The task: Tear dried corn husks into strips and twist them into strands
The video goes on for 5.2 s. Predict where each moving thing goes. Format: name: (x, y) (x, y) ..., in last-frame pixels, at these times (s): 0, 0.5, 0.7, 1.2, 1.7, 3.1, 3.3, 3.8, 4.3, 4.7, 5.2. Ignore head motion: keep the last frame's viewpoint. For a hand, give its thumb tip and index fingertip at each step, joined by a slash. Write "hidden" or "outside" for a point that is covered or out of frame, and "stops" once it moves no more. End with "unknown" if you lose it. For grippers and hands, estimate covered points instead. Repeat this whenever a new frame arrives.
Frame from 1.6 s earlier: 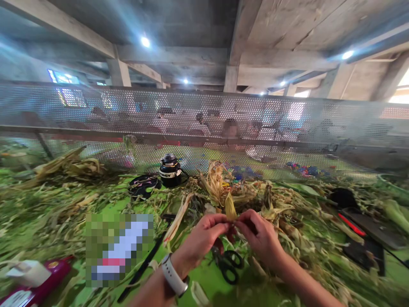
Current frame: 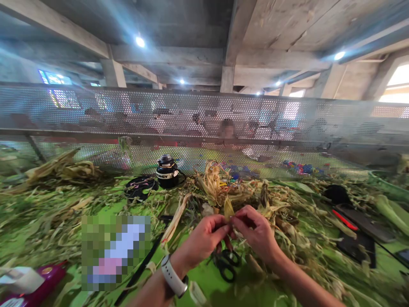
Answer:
left hand: (238, 228)/(239, 229) (231, 222)/(229, 223) (231, 223)/(227, 226) (236, 224)/(235, 227) (229, 221)/(228, 220) (229, 221)/(225, 218) (229, 220)/(226, 218) (235, 220)/(235, 220) (231, 221)/(229, 218) (235, 224)/(235, 224) (231, 220)/(229, 221)
right hand: (233, 219)/(234, 223) (237, 223)/(233, 221) (235, 224)/(229, 223) (234, 219)/(233, 212) (235, 222)/(230, 220) (236, 222)/(230, 222) (236, 220)/(232, 222) (240, 217)/(237, 213) (235, 220)/(233, 223) (238, 220)/(236, 213) (240, 216)/(238, 210)

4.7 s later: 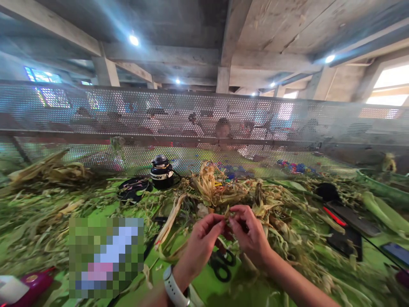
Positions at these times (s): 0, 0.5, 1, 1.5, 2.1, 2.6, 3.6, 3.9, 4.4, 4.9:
left hand: (228, 223)/(229, 224) (225, 219)/(223, 220) (228, 221)/(224, 222) (227, 223)/(223, 222) (229, 227)/(226, 222) (228, 225)/(224, 227) (231, 225)/(233, 224) (229, 222)/(229, 223) (227, 220)/(226, 223) (220, 215)/(219, 222)
right hand: (232, 220)/(230, 213) (233, 215)/(232, 209) (226, 221)/(233, 234) (232, 214)/(235, 229) (230, 220)/(232, 230) (238, 214)/(240, 222) (229, 220)/(231, 218) (230, 218)/(231, 211) (230, 219)/(232, 229) (226, 224)/(228, 236)

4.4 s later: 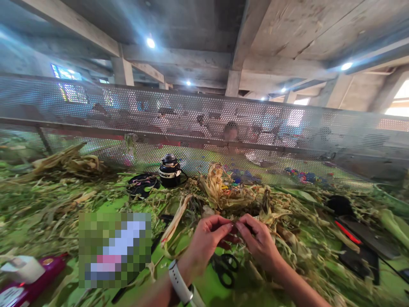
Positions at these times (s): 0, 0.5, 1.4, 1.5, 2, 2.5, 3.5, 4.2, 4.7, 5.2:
yellow-green corn husk piece: (234, 223) (231, 223) (234, 223) (234, 223) (231, 227) (234, 226) (226, 231) (223, 232) (222, 232) (247, 232)
left hand: (237, 225)/(234, 228) (229, 219)/(227, 227) (232, 226)/(237, 233) (232, 225)/(235, 230) (233, 221)/(230, 234) (236, 233)/(239, 236) (227, 230)/(227, 237) (226, 235)/(223, 240) (220, 231)/(216, 231) (197, 251)/(195, 249)
right hand: (238, 224)/(240, 235) (234, 229)/(236, 241) (235, 226)/(236, 237) (237, 225)/(236, 236) (235, 230)/(231, 228) (239, 225)/(238, 231) (231, 234)/(230, 234) (227, 234)/(228, 244) (227, 235)/(230, 241) (246, 234)/(249, 241)

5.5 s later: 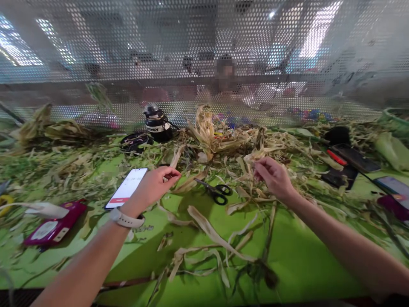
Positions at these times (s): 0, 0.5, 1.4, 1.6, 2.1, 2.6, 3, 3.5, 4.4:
yellow-green corn husk piece: (254, 163) (260, 162) (272, 154) (275, 151) (268, 154) (241, 164) (227, 163) (228, 166) (222, 176)
thin pale husk strip: hidden hidden hidden hidden (238, 177) (222, 164) (221, 165) (222, 167) (218, 170)
long wide beige husk strip: (213, 235) (213, 235) (220, 225) (215, 225) stops
left hand: (181, 177)/(179, 178) (184, 183)/(184, 183) (201, 218)/(203, 216) (203, 206)/(205, 206) (238, 176)/(236, 177) (217, 169)/(217, 164) (215, 172)/(215, 167) (197, 158)/(203, 158) (220, 173)/(221, 178)
right hand: (254, 165)/(255, 169) (261, 164)/(260, 168) (275, 153)/(273, 158) (280, 149)/(277, 156) (270, 155)/(270, 164) (247, 168)/(243, 172) (229, 164)/(232, 169) (229, 165)/(232, 171) (222, 174)/(226, 181)

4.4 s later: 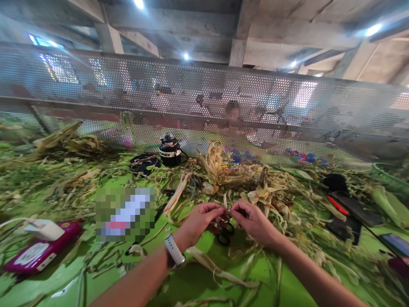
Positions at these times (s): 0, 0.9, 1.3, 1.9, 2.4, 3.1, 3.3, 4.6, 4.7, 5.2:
yellow-green corn husk piece: (229, 212) (232, 211) (231, 216) (231, 215) (229, 214) (224, 206) (226, 208) (228, 210) stops
thin pale husk strip: (226, 206) (226, 207) (229, 217) (228, 214) (231, 221) (232, 211) (228, 205) (228, 205) (227, 207) (228, 209)
left hand: (228, 209)/(228, 215) (227, 216)/(229, 210) (231, 221)/(229, 223) (233, 219)/(229, 220) (234, 218)/(228, 227) (226, 207)/(224, 209) (228, 210)/(228, 208) (230, 212)/(228, 211) (232, 213)/(229, 212) (233, 212)/(232, 217)
right hand: (230, 211)/(233, 218) (234, 205)/(235, 213) (231, 212)/(234, 219) (232, 208)/(235, 215) (229, 210)/(231, 216) (240, 203)/(238, 207) (233, 209)/(231, 213) (234, 211)/(229, 215) (233, 211)/(230, 215) (231, 211)/(235, 216)

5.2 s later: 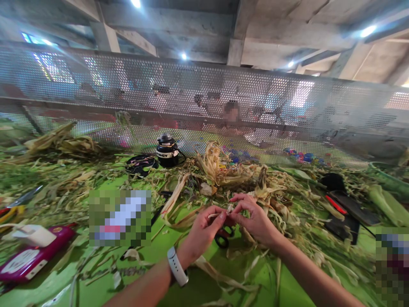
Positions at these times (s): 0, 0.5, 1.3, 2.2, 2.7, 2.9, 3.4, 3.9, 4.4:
yellow-green corn husk piece: (228, 212) (227, 213) hidden hidden (227, 214) (229, 216) (231, 219) (231, 218) (232, 223)
thin pale husk strip: (226, 211) (226, 211) (222, 210) (222, 207) (229, 206) (229, 211) (231, 216) (228, 213) (231, 218)
left hand: (231, 214)/(230, 219) (229, 215)/(230, 215) (227, 215)/(221, 201) (226, 213)/(220, 199) (224, 216)/(217, 191) (224, 217)/(214, 188) (228, 222)/(216, 189) (232, 222)/(230, 224) (235, 225)/(228, 233)
right hand: (229, 213)/(233, 218) (231, 212)/(227, 208) (232, 221)/(225, 216) (233, 218)/(228, 204) (236, 219)/(231, 205) (234, 219)/(230, 208) (235, 217)/(235, 219) (234, 217)/(234, 217) (236, 220)/(231, 215)

